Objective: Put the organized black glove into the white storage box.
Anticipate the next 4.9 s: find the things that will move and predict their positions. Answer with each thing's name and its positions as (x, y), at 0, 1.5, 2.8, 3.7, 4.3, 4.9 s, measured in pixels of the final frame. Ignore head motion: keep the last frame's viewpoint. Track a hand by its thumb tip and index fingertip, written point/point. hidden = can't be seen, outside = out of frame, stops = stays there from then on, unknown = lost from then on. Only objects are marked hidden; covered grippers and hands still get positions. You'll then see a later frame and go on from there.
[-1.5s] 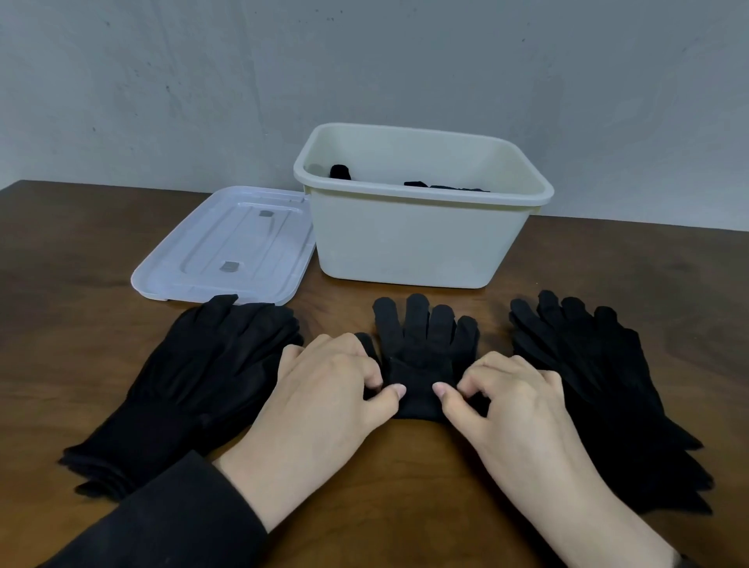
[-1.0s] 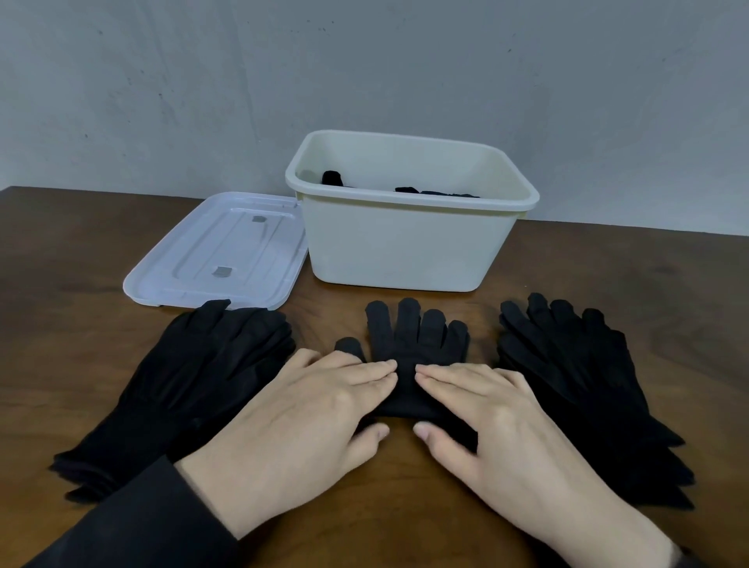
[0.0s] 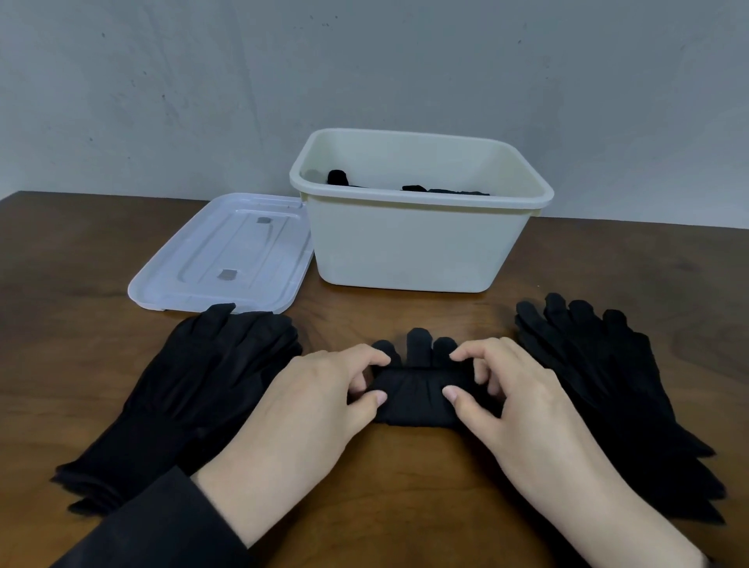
pair of black gloves: (419, 389) (436, 379) hidden hidden hidden hidden
black glove: (606, 381) (606, 381) (606, 381) (606, 381) (602, 387) (595, 392)
left hand: (392, 382)/(401, 341) (421, 381)/(423, 310) (363, 293)/(381, 324) (414, 341)/(410, 381) stops
right hand: (448, 395)/(447, 366) (489, 432)/(475, 375) (368, 105)/(352, 144) (652, 474)/(638, 464) (653, 411)/(639, 408) (651, 450)/(625, 433)

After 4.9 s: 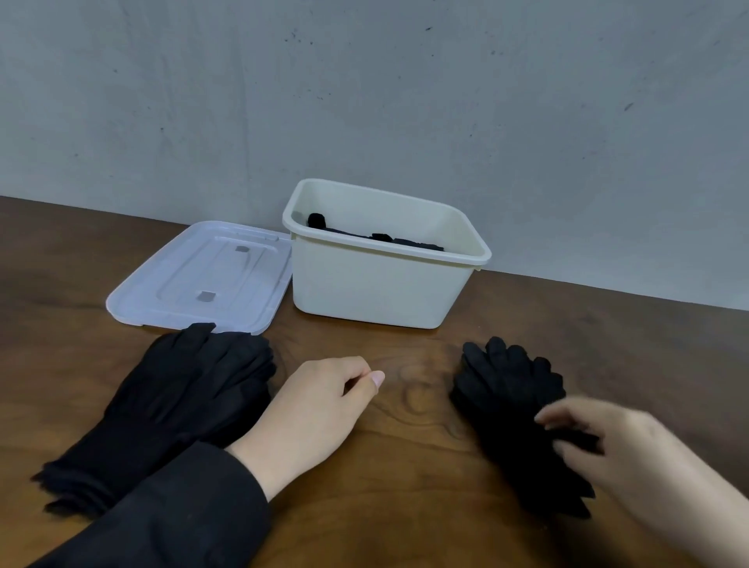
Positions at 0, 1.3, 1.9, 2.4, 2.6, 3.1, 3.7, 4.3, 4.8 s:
black glove: (515, 410) (521, 392) (421, 302) (359, 407) (378, 437) stops
black glove: (178, 401) (178, 401) (178, 401) (201, 398) (203, 399) (385, 367) (423, 316) (387, 409) (388, 409)
left hand: (381, 367)/(372, 399) (381, 369)/(374, 396) (315, 332)/(279, 356) (197, 433)/(167, 434) (213, 393)/(186, 411) (379, 326)/(384, 352) (295, 297)/(315, 336) (358, 440)/(371, 394) (363, 467)/(391, 421)
right hand: (553, 455)/(534, 440) (586, 420)/(566, 412) (482, 277)/(473, 282) (371, 457)/(376, 477) (370, 457)/(379, 476) (376, 414)/(397, 340) (455, 266)/(448, 257) (385, 502)/(372, 478) (410, 496)/(386, 441)

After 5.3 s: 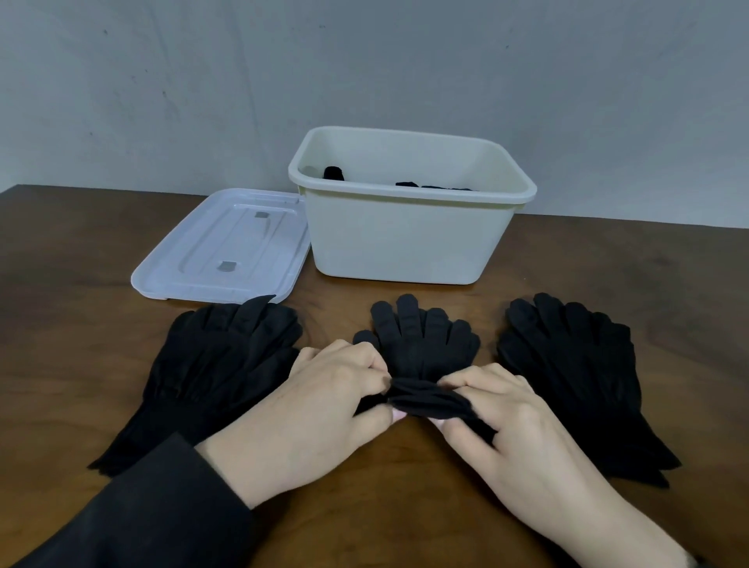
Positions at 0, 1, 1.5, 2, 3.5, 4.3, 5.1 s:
black glove: (421, 361) (423, 342) (415, 345) (401, 362) (399, 363) (479, 158) (356, 146)
black glove: (421, 356) (420, 349) (417, 348) (409, 368) (401, 377) (498, 213) (379, 176)
left hand: (412, 401)/(402, 408) (378, 388)/(410, 377) (398, 400)/(404, 366) (393, 361)/(400, 329) (403, 370)/(404, 337) (368, 279)/(379, 274) (365, 287)/(376, 298)
right hand: (436, 414)/(424, 418) (433, 383)/(419, 380) (425, 406)/(416, 373) (433, 371)/(434, 344) (417, 394)/(408, 374) (543, 247)/(510, 193) (376, 183)/(365, 173)

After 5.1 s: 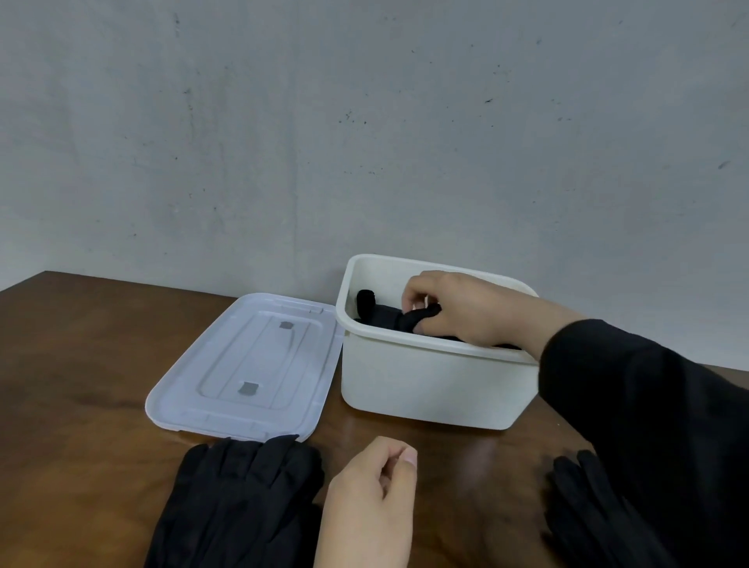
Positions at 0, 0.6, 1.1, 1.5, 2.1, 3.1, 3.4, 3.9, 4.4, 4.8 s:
black glove: (591, 515) (591, 515) (591, 515) (591, 515) outside outside stops
black glove: (234, 509) (234, 509) (234, 509) (234, 509) (234, 509) (247, 552) (258, 525) (483, 506) (496, 424) (455, 545)
left hand: (406, 445)/(417, 460) (401, 437)/(418, 459) (454, 480)/(448, 538) (500, 556)/outside (373, 517)/(322, 537) (258, 545)/outside (299, 461)/(285, 515) (393, 438)/(418, 488) (382, 460)/(396, 491) outside/(415, 541)
right hand: (417, 324)/(408, 314) (415, 246)/(412, 284) (515, 556)/(480, 515) outside (700, 530)/(677, 565) outside outside (539, 503)/(523, 503) (558, 408)/(550, 412) outside

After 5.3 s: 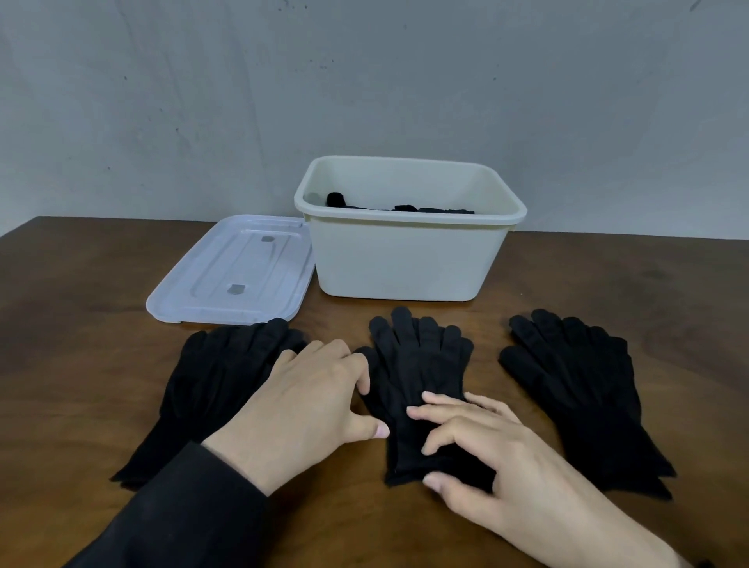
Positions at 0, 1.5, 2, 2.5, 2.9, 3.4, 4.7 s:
black glove: (419, 394) (416, 370) (420, 367) (420, 364) (422, 371) (416, 378) (402, 391)
black glove: (419, 384) (420, 360) (426, 353) (424, 349) (426, 354) (417, 365) (397, 379)
left hand: (396, 420)/(376, 382) (410, 386)/(383, 411) (392, 406)/(413, 387) (420, 407)/(422, 377) (409, 375)/(410, 337) (369, 370)/(394, 339) (384, 334)/(392, 323)
right hand: (425, 482)/(418, 466) (429, 394)/(438, 352) (437, 406)/(416, 381) (439, 408)/(422, 374) (444, 384)/(437, 352) (463, 397)/(439, 374) (441, 458)/(415, 399)

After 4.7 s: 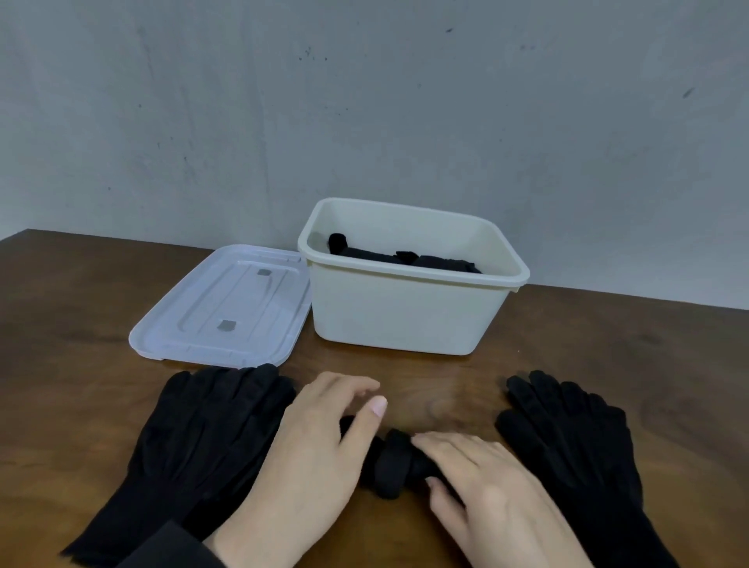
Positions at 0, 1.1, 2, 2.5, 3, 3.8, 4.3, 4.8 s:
black glove: (579, 459) (579, 459) (579, 459) (577, 411) (446, 376) (419, 451) stops
black glove: (199, 447) (199, 447) (199, 447) (199, 447) (199, 447) (233, 437) (328, 375) (439, 401)
left hand: (381, 398)/(389, 383) (341, 353)/(356, 373) (421, 432)/(402, 468) (419, 454)/(390, 472) (240, 474)/(219, 462) (241, 455)/(212, 463) (307, 323)/(329, 346) (325, 332)/(352, 390)
right hand: (432, 536)/(407, 467) (406, 248)/(434, 272) outside/(600, 556) (687, 407)/(638, 391) (476, 396)/(468, 393) (404, 505)/(404, 519) (374, 552)/(416, 393) (490, 360)/(481, 368)

